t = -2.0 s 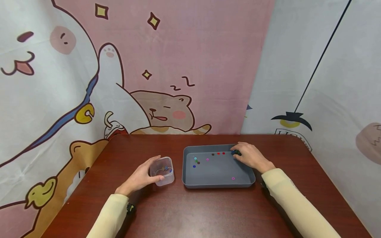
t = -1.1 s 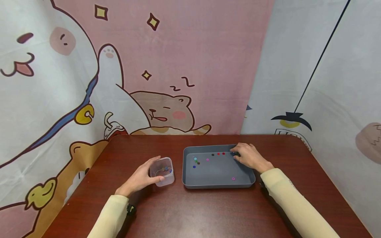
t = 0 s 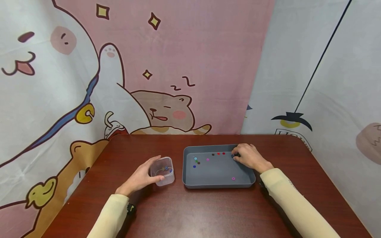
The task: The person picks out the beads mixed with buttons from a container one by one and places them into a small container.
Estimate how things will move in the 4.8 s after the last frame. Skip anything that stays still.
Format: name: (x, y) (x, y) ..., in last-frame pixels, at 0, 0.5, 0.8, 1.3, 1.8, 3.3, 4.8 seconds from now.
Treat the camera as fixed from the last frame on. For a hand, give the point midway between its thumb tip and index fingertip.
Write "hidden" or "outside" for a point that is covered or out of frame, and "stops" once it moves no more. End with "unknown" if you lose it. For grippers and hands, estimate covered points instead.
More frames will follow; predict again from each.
small blue bead: (233, 156) (233, 156) (234, 154) (234, 151) (233, 151) (198, 154) (172, 158)
right hand: (237, 157) (238, 156) (239, 155) (240, 153) (238, 152) (202, 156) (176, 160)

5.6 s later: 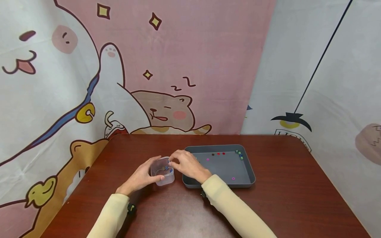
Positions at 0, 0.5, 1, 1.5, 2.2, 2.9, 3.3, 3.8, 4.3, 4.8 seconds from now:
small blue bead: (169, 161) (166, 170) (166, 170) hidden hidden hidden hidden hidden hidden hidden
right hand: (173, 163) (173, 163) (183, 157) (205, 153) (233, 157) (244, 157) (245, 157) (246, 158) stops

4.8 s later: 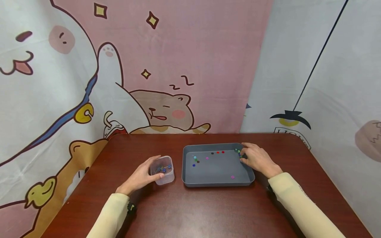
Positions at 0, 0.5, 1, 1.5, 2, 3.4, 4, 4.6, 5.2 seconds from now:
small green bead: hidden (240, 156) (240, 155) (240, 155) (239, 152) (229, 146) (215, 148) (196, 151) (180, 154)
right hand: (246, 159) (245, 158) (245, 158) (244, 157) (245, 153) (234, 149) (220, 150) (201, 154) (184, 156)

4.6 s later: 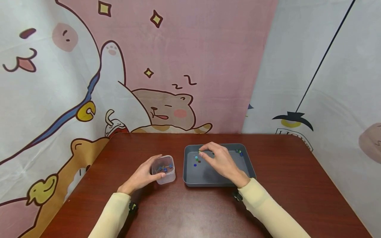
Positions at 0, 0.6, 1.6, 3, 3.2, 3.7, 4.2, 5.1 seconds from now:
small green bead: (199, 151) (182, 153) (171, 157) (172, 168) stops
right hand: (203, 154) (186, 156) (175, 159) (189, 154) (198, 152) (221, 149) (236, 150) (244, 154)

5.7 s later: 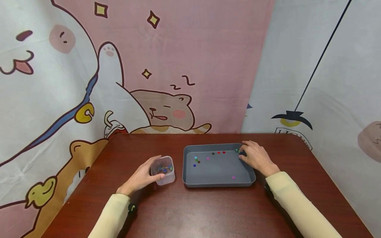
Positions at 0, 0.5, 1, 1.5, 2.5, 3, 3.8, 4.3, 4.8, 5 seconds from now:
small blue bead: (240, 154) (240, 154) (240, 153) (238, 148) (231, 146) (221, 148) (203, 148) (195, 150) (188, 153) (185, 154)
right hand: (245, 155) (245, 155) (245, 154) (244, 150) (235, 148) (226, 149) (207, 150) (198, 152) (192, 155) (188, 156)

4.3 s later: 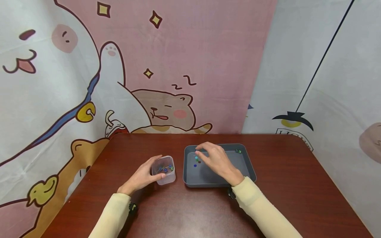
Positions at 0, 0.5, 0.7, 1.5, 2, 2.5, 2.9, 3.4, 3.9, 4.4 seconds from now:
small blue bead: (196, 150) (189, 153) (186, 153) (172, 159) (170, 161) (169, 162) (169, 168) stops
right hand: (199, 152) (193, 155) (190, 156) (176, 161) (173, 163) (173, 163) (180, 160) (199, 158) (222, 154) (235, 151)

